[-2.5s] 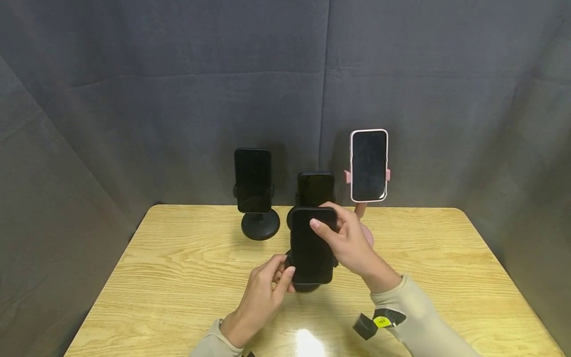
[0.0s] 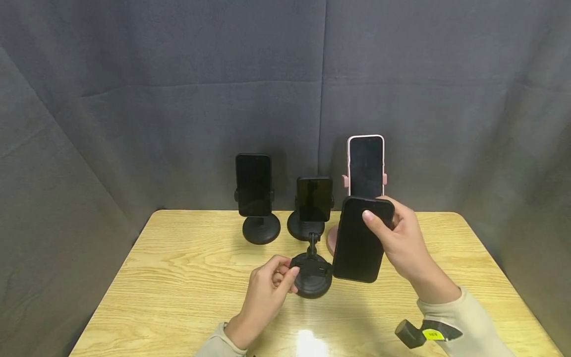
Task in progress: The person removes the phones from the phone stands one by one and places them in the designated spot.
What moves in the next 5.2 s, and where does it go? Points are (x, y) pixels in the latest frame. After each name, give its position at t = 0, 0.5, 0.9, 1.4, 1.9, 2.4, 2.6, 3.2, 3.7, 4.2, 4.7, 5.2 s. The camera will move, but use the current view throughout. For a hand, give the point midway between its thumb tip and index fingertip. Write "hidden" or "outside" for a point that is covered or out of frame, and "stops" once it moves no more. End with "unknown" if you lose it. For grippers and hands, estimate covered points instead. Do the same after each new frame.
black smartphone: (362, 239) (370, 249) (371, 256) (373, 264) (372, 271) (373, 277) (374, 279) (379, 281) (383, 285) (390, 288) (398, 295) (406, 299)
black phone stand with ridged round base: (311, 268) (311, 267) (312, 267) (313, 267) (313, 268) (310, 269) (307, 271) (294, 271) (280, 269) (259, 264) (241, 258) (222, 252)
left hand: (298, 261) (299, 259) (299, 255) (303, 254) (303, 254) (297, 253) (293, 254) (277, 255) (260, 254) (237, 247) (213, 241) (196, 237)
right hand: (358, 210) (365, 220) (367, 227) (368, 235) (367, 242) (367, 246) (367, 248) (372, 250) (377, 252) (383, 256) (389, 260) (394, 265)

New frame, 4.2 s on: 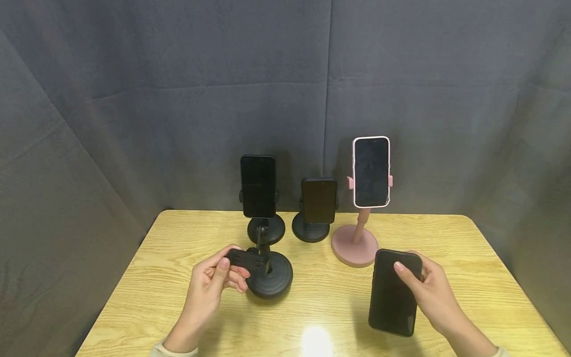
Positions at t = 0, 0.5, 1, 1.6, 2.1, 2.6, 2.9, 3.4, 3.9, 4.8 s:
black smartphone: (395, 292) (404, 299) (411, 303) (411, 308) (418, 313) (424, 318) (429, 320) (440, 324) (452, 330) (474, 332)
black phone stand with ridged round base: (262, 265) (244, 259) (226, 252) (214, 238) (215, 229) (219, 224) (218, 222) (222, 221) stops
left hand: (241, 248) (217, 241) (200, 237) (189, 223) (191, 214) (200, 209) (202, 207) (206, 205) stops
right hand: (388, 258) (394, 263) (400, 268) (399, 272) (402, 277) (407, 278) (414, 277) (428, 280) (438, 289) (457, 295)

